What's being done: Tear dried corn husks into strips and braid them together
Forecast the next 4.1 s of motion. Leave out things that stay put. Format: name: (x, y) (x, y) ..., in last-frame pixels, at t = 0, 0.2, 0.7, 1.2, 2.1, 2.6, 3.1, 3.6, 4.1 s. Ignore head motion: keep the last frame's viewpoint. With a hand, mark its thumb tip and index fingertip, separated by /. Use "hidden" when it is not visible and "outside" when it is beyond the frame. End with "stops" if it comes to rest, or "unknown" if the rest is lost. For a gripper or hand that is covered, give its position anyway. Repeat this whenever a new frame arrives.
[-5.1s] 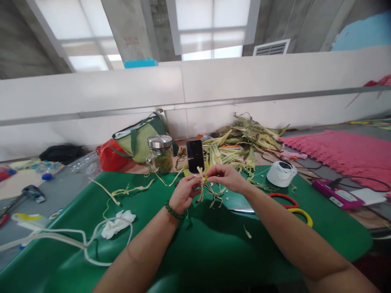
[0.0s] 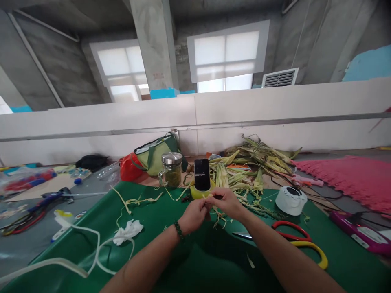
left hand: (211, 206)/(212, 217) (212, 197)/(216, 208) (212, 199)/(214, 204) (212, 200)/(208, 202) (216, 201)/(217, 212) (218, 199)/(218, 201) (212, 198)/(211, 197) (215, 200)/(215, 202) (215, 201)/(213, 198)
right hand: (206, 199)/(211, 205) (208, 192)/(214, 199) (208, 195)/(212, 201) (208, 194)/(215, 201) (209, 194)/(215, 201) (211, 191)/(216, 198) (210, 191)/(215, 198) (210, 191)/(215, 195) (207, 195)/(213, 196)

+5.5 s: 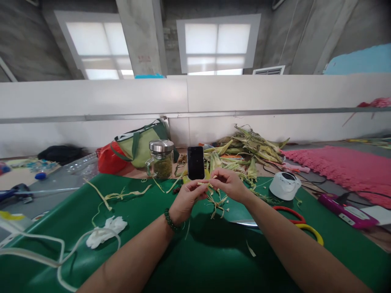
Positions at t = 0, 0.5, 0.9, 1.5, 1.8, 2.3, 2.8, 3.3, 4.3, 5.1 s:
knotted bundle of thin corn husk strips: (212, 196) (214, 204) (214, 207) (216, 211) (212, 200) (212, 203) (212, 203) (214, 209) (221, 211) (216, 207)
left hand: (211, 186)/(210, 183) (211, 193)/(213, 199) (209, 196)/(211, 204) (218, 206)/(218, 215) (208, 190)/(210, 197) (214, 187)/(213, 199) (214, 187)/(216, 198) (214, 202)/(210, 212) (225, 214)/(225, 222) (220, 195)/(218, 210)
right hand: (208, 180)/(211, 183) (206, 188)/(209, 191) (204, 190)/(210, 194) (209, 198)/(223, 204) (209, 180)/(218, 191) (205, 187)/(217, 195) (204, 182)/(215, 196) (203, 195)/(214, 197) (207, 201)/(219, 209) (209, 197)/(219, 206)

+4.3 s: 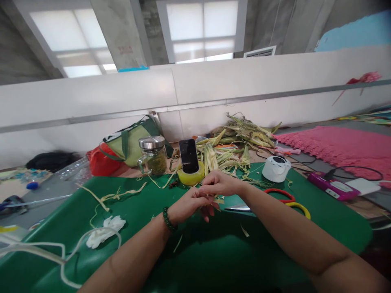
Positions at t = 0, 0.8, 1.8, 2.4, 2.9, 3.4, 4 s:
knotted bundle of thin corn husk strips: (214, 200) (208, 197) (200, 193) (200, 195) (198, 186) (208, 191) (208, 191)
left hand: (217, 202)/(218, 209) (212, 185)/(212, 199) (202, 185)/(195, 187) (204, 187)/(201, 188) (194, 177)/(188, 180) (190, 183)/(188, 184) (194, 178)/(195, 185)
right hand: (199, 192)/(211, 198) (201, 188)/(213, 195) (213, 152)/(213, 156) (192, 178)/(203, 182) (212, 170)/(220, 175) (220, 159)/(219, 163) (221, 156)/(222, 155)

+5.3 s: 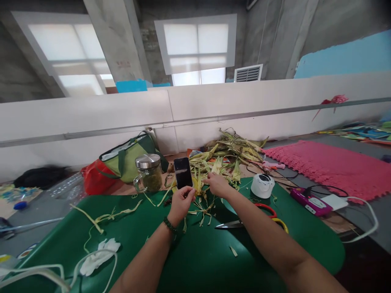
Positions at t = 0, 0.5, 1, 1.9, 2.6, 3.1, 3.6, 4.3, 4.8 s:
broad pale corn husk leaf: (199, 182) (194, 182) (204, 186) (195, 176) (187, 181) (284, 119) (202, 203) (207, 191) (200, 196)
thin corn husk strip: hidden hidden hidden hidden hidden (133, 190) (147, 221) stops
left hand: (196, 189)/(196, 194) (192, 185)/(199, 190) (199, 193)/(196, 203) (200, 191)/(196, 196) (192, 195)/(191, 201) (109, 204)/(112, 206) (210, 230)/(209, 231) (208, 207)/(205, 219) (210, 209)/(208, 213)
right hand: (211, 185)/(206, 184) (203, 188)/(199, 195) (206, 183)/(204, 182) (195, 190)/(199, 193) (193, 198)/(199, 201) (285, 157)/(285, 182) (201, 228)/(211, 241) (204, 214)/(207, 219) (206, 214)/(208, 216)

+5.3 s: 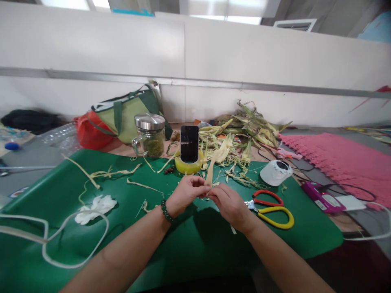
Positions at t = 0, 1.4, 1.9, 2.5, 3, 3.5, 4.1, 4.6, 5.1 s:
broad pale corn husk leaf: (210, 173) (226, 172) (230, 176) (231, 184) (234, 179) (228, 170) (227, 168) (227, 169) (235, 179)
left hand: (216, 189)/(208, 189) (216, 190)/(212, 184) (217, 187)/(212, 188) (215, 185)/(210, 185) (217, 188)/(211, 186) (217, 185)/(211, 182) (216, 185)/(211, 183) (217, 185)/(212, 183) (221, 189)/(217, 187)
right hand: (210, 195)/(207, 199) (215, 190)/(212, 192) (214, 190)/(212, 193) (214, 188)/(210, 188) (213, 188)/(213, 189) (215, 188)/(214, 190) (215, 190)/(209, 191) (214, 187)/(214, 190) (215, 189)/(223, 185)

